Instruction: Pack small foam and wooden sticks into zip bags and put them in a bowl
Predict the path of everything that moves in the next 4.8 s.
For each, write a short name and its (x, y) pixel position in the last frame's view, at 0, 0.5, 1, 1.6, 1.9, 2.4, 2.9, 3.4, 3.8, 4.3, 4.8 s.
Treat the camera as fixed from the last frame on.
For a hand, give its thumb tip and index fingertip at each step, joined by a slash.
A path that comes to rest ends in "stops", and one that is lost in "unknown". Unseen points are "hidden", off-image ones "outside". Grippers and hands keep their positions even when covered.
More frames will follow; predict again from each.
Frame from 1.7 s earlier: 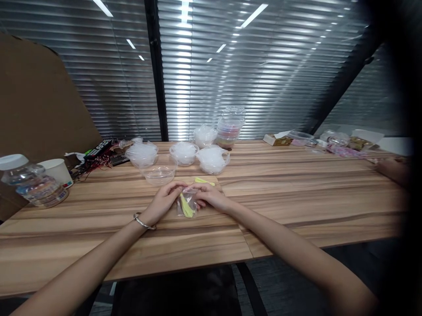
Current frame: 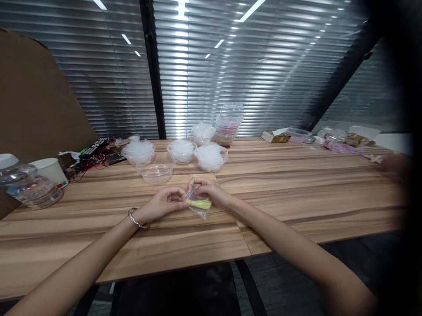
clear zip bag with yellow sticks: (198, 204) (195, 200) (190, 188) (192, 189) (193, 189) (193, 189) (193, 192) (193, 196) (194, 198) (189, 194) (183, 191)
left hand: (189, 205)/(188, 201) (187, 194)/(188, 197) (180, 185)/(178, 185) (183, 190)/(184, 193) (184, 192)/(186, 197) (183, 191)/(187, 193) (183, 191)/(185, 193) (183, 191)/(183, 196) (185, 190)/(184, 197) (179, 184)/(179, 190) (175, 179)/(177, 181)
right hand: (196, 194)/(192, 190) (193, 191)/(191, 186) (194, 185)/(183, 186) (193, 193)/(182, 187) (192, 195)/(184, 191) (191, 194)/(183, 190) (194, 187)/(182, 188) (193, 184)/(182, 189) (194, 179)/(180, 188) (196, 174)/(189, 175) (196, 186)/(199, 186)

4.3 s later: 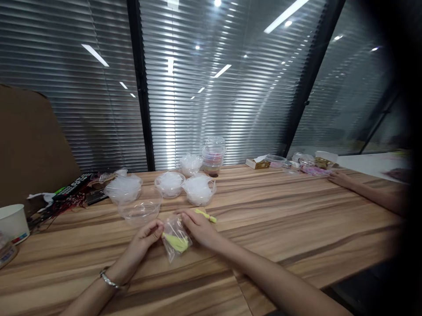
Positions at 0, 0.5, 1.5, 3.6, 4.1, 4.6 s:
clear zip bag with yellow sticks: (176, 239) (170, 235) (178, 253) (175, 250) stops
left hand: (165, 228)/(165, 234) (161, 221)/(163, 223) (172, 237)/(174, 241) (168, 232)/(168, 224) stops
right hand: (184, 214)/(176, 214) (185, 227)/(188, 225) (175, 229)/(170, 226) unknown

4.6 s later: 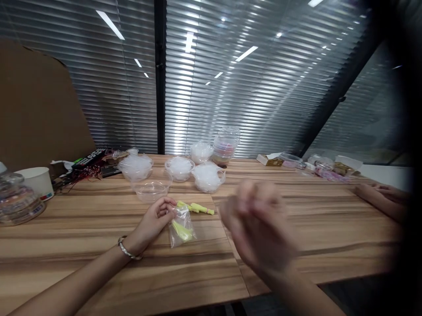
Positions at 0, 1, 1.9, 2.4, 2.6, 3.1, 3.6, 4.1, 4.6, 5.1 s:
clear zip bag with yellow sticks: (181, 227) (178, 218) (190, 227) (185, 223) (185, 231) (184, 221) (182, 223) (181, 223) (184, 219) (188, 219)
left hand: (178, 211)/(176, 205) (172, 203)/(171, 206) (185, 212)/(187, 214) (180, 211)/(180, 214) (184, 213)/(184, 217) (180, 207)/(180, 209) (178, 208)/(177, 213) (176, 205)/(178, 209) (183, 211)/(189, 210) (186, 220)/(188, 222)

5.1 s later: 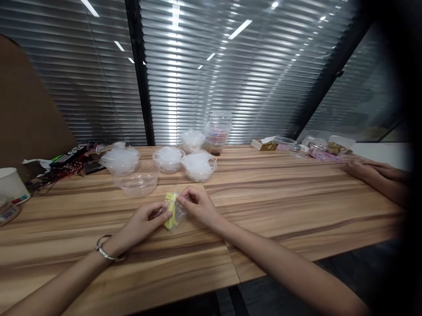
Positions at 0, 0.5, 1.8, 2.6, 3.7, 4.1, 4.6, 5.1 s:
clear zip bag with yellow sticks: (173, 212) (168, 209) hidden (137, 187) stops
clear zip bag: hidden hidden hidden hidden hidden (158, 149) (170, 202) (162, 202)
bunch of yellow foam sticks: (184, 198) (184, 198) (184, 198) (184, 198) (184, 198) (183, 198) (199, 184) (192, 193)
left hand: (172, 214)/(175, 215) (163, 202)/(163, 193) unknown
right hand: (179, 199)/(179, 204) (180, 200)/(183, 205) (187, 201)/(181, 193) (196, 201)/(182, 191) (179, 206)/(177, 198) (186, 200)/(182, 199) (188, 184)/(186, 190) (177, 198)/(180, 205)

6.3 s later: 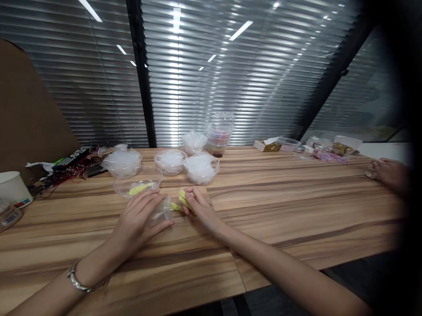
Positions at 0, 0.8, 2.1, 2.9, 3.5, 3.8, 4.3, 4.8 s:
clear zip bag: (160, 211) (162, 220) (164, 226) (169, 226) (177, 230) (175, 230) (170, 232) (167, 222)
bunch of yellow foam sticks: (184, 198) (174, 216) (157, 229) hidden hidden hidden (152, 252) (163, 240)
left hand: (167, 221)/(166, 197) (171, 227)/(171, 204) (173, 226)/(174, 207) (176, 238)/(180, 212) (170, 228)/(181, 213) (173, 223)/(178, 215) (174, 223)/(173, 218) (168, 212)/(164, 208)
right hand: (187, 192)/(184, 198) (174, 216)/(175, 211) (173, 218)/(176, 217) (176, 219)/(182, 212) (178, 217)/(175, 212) (179, 218)/(178, 218) (175, 216)/(172, 206) (176, 207)/(176, 209)

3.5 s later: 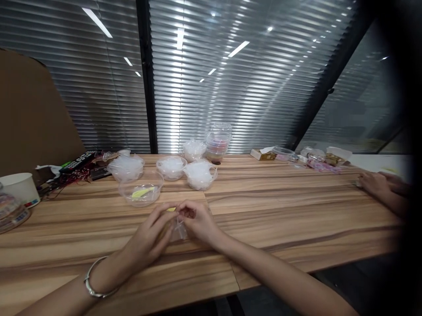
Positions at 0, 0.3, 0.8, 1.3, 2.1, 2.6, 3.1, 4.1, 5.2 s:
clear zip bag: (178, 229) (176, 229) (171, 231) (169, 222) (174, 229) (175, 230) (174, 231) (175, 234) (176, 235)
bunch of yellow foam sticks: hidden hidden (163, 236) (170, 228) (175, 230) (176, 231) (175, 232) (175, 233) (177, 235)
left hand: (172, 227)/(182, 213) (175, 222)/(179, 216) (175, 223)/(174, 219) (170, 213)/(166, 209) (172, 212)/(175, 214) (173, 213)/(172, 219) (172, 212)/(171, 218) (172, 212)/(173, 217) (175, 214)/(172, 221)
right hand: (179, 217)/(176, 212) (180, 218)/(179, 218) (176, 216)/(174, 207) (177, 208)/(177, 211) (177, 210)/(179, 214) (179, 211)/(178, 216) (178, 210)/(178, 215) (176, 212)/(178, 218) (175, 214)/(178, 222)

